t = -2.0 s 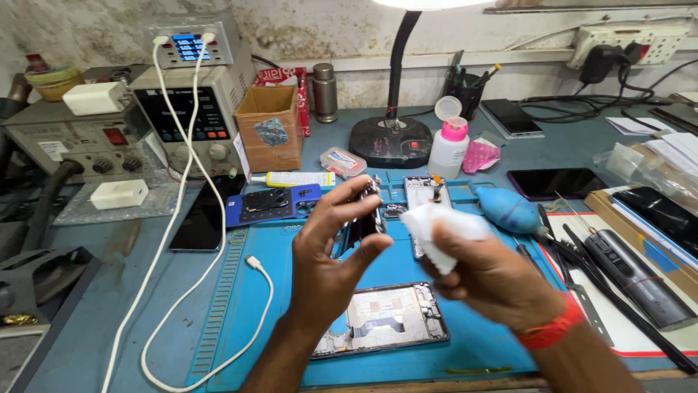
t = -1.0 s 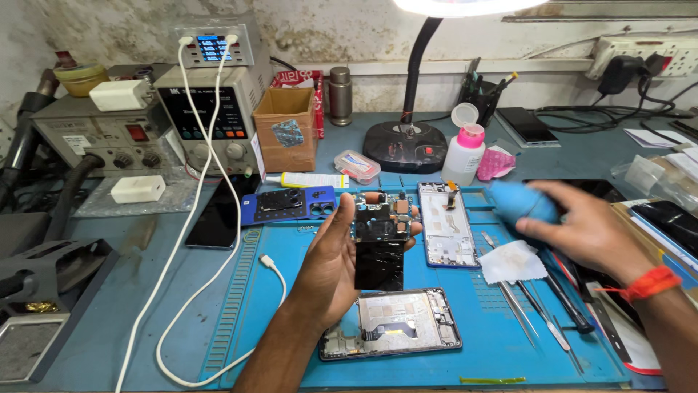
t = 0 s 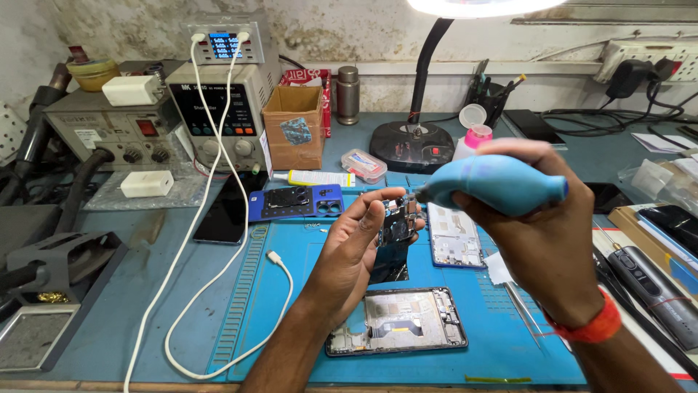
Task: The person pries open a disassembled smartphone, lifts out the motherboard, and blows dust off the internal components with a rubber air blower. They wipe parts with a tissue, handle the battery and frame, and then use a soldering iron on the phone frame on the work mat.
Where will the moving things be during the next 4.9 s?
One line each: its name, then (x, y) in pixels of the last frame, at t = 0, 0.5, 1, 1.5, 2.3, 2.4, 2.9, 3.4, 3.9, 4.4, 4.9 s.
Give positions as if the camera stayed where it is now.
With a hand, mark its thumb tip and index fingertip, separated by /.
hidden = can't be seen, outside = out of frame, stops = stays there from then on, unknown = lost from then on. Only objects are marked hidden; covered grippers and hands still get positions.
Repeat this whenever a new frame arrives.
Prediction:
phone motherboard with black film: (394, 233) (391, 230) (393, 233) (388, 231) (409, 240) (413, 246) (412, 246) (338, 204) (316, 213) stops
blue rubber air blower: (493, 184) (513, 182) (497, 192) (504, 204) (505, 203) (482, 206) (466, 202) (573, 191) (554, 233) (548, 238) (548, 238)
left hand: (374, 203)/(402, 194) (356, 193)/(404, 188) (363, 200)/(408, 198) (354, 193)/(401, 186) (433, 277)/(416, 190) (433, 281)/(424, 194) (435, 283)/(415, 191) (383, 232)/(312, 138) (341, 238)/(314, 164) stops
right hand: (447, 197)/(479, 148) (483, 206)/(525, 141) (467, 214)/(498, 164) (464, 208)/(490, 173) (476, 244)/(505, 160) (459, 246)/(481, 175) (435, 219)/(451, 181) (549, 226)/(602, 146) (541, 251)/(562, 207) (443, 344)/(436, 272) (430, 355)/(409, 291)

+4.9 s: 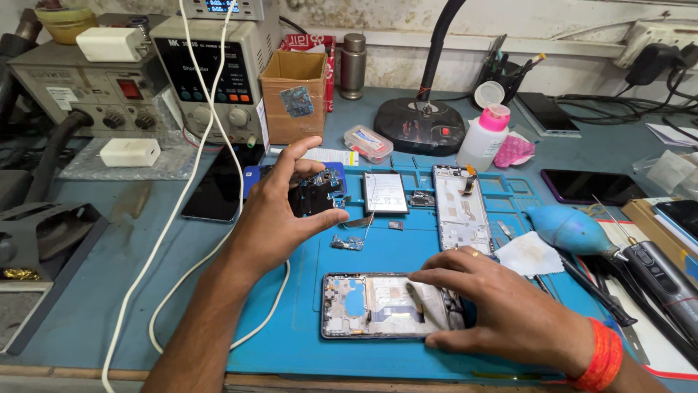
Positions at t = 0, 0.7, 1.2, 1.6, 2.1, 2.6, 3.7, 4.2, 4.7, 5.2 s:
phone motherboard with black film: (315, 194) (282, 169) (288, 179) (297, 187) (299, 186) (297, 188) (286, 182) (293, 183) stops
phone frame with cutout and black flex cable: (395, 307) (315, 325) (312, 321) (312, 321) (312, 321) (312, 321) (302, 325) (308, 327) stops
blue-edged phone frame with orange flex cable: (462, 210) (462, 210) (462, 210) (462, 213) (470, 211) (431, 277) (452, 282) (443, 277) (452, 284) (458, 283)
left hand: (347, 220)/(318, 139) (320, 197)/(267, 106) (322, 202)/(280, 127) (332, 212)/(294, 136) (333, 212)/(295, 135) (332, 211)/(295, 135) (325, 206)/(280, 128) (331, 209)/(289, 132) (331, 208)/(290, 132) (335, 204)/(296, 130)
right hand: (430, 345)/(410, 279) (344, 376)/(346, 303) (493, 222)/(439, 194) (491, 205)/(423, 200) (495, 237)/(457, 179) (434, 316)/(432, 255) (324, 377)/(301, 290) (434, 321)/(429, 239) (459, 321)/(448, 259) (471, 315)/(465, 255)

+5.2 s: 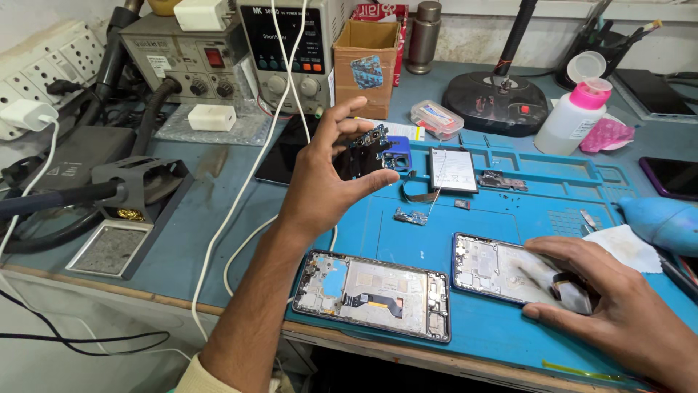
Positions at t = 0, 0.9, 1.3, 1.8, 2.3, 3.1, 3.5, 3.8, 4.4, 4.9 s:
left hand: (397, 180)/(364, 102) (396, 184)/(362, 104) (398, 184)/(364, 102) (401, 181)/(365, 99) (403, 180)/(368, 99) (397, 180)/(362, 99) (395, 181)/(360, 102) (395, 180)/(361, 102) (394, 183)/(360, 102) (367, 200)/(358, 127)
right hand: (531, 311)/(531, 248) (527, 314)/(530, 247) (530, 316)/(525, 251) (538, 313)/(541, 250) (538, 309)/(549, 238) (532, 312)/(541, 242) (530, 311)/(539, 243) (529, 312)/(536, 244) (527, 312)/(525, 244) (517, 305)/(505, 251)

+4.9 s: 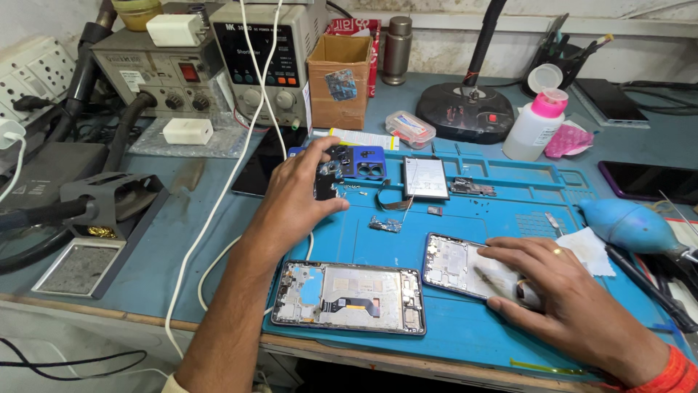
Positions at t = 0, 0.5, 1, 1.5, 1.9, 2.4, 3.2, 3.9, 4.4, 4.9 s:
phone motherboard with black film: (327, 177) (329, 181) (343, 173) (338, 179) (321, 183) stops
phone frame with cutout and black flex cable: (348, 297) (348, 297) (348, 297) (348, 297) (348, 297) (353, 300) (357, 303) (351, 308) (386, 260) (387, 258)
blue-edged phone frame with orange flex cable: (486, 273) (489, 272) (507, 274) stops
white charging cable: (282, 147) (282, 147) (282, 147) (282, 147) (282, 147) (282, 147) (282, 147) (288, 177) (275, 170) (277, 175)
left hand: (346, 208)/(335, 138) (346, 210)/(337, 135) (348, 209)/(355, 137) (347, 214)/(352, 140) (356, 209)/(355, 137) (325, 352)/(343, 259) (311, 346)/(351, 252) (319, 338)/(324, 234) (263, 250)/(260, 213) (331, 251)/(413, 216)
right hand: (493, 305)/(481, 254) (490, 300)/(476, 249) (487, 301)/(473, 253) (486, 300)/(475, 253) (487, 308)/(483, 252) (546, 283)/(558, 241) (523, 312)/(523, 277) (399, 301)/(393, 270) (463, 263)/(445, 248) (426, 302)/(428, 260)

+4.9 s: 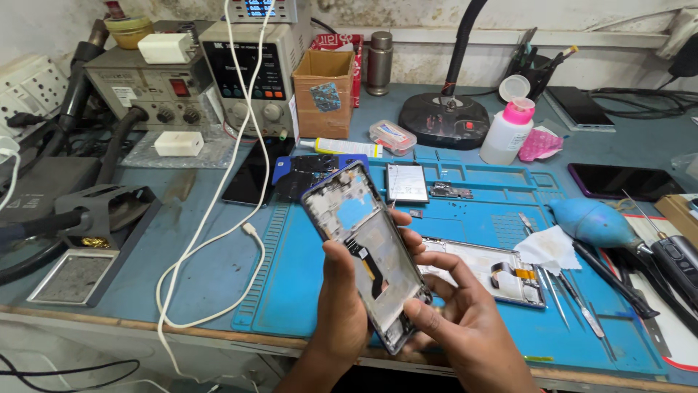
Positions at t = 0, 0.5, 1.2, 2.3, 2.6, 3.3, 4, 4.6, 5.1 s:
phone frame with cutout and black flex cable: (366, 255) (382, 278) (395, 336) (358, 317) (363, 316) (369, 307) stops
dark grey handheld electric tool with thin metal tip: (677, 266) (677, 266) (677, 266) hidden hidden outside outside outside outside
left hand: (316, 252)/(395, 218) (342, 244)/(389, 210) (335, 342)/(332, 329) (315, 375)/(329, 352) (327, 368)/(333, 349) (352, 356)/(344, 335) (366, 361)/(345, 337) stops
right hand: (410, 300)/(412, 261) (423, 298)/(422, 278) (460, 348)/(462, 307) unknown

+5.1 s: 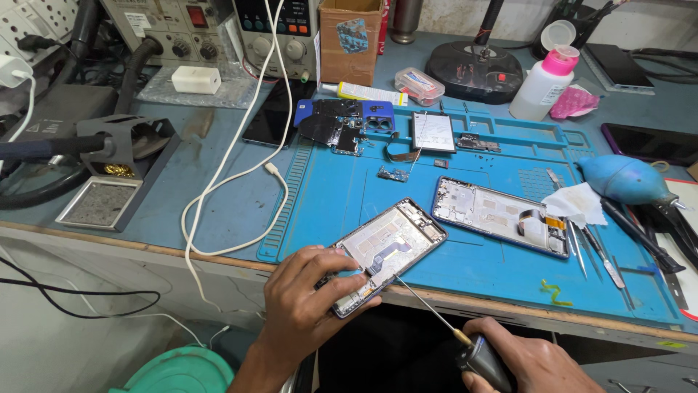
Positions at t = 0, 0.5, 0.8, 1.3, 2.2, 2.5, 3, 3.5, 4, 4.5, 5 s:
dark grey handheld electric tool with thin metal tip: (485, 365) (474, 366) (472, 370) (467, 372) (472, 369) (476, 369) (470, 373) (469, 374) (469, 372) (463, 376) (459, 378)
left hand: (378, 302)/(361, 280) (378, 300)/(360, 279) (376, 300)/(360, 279) (376, 298)/(360, 279) (376, 298)/(360, 281) (375, 298)/(359, 280) (373, 296)/(359, 280) (371, 294)/(360, 279) (362, 292)/(358, 280) stops
right hand: (468, 373)/(468, 336) (457, 376)/(459, 336) (454, 380)/(457, 340) (450, 378)/(450, 342) (456, 379)/(457, 339) (460, 378)/(460, 340) (453, 381)/(452, 342) (452, 380)/(455, 346) (452, 379)/(455, 343) (445, 382)/(450, 348) (442, 380)/(446, 348)

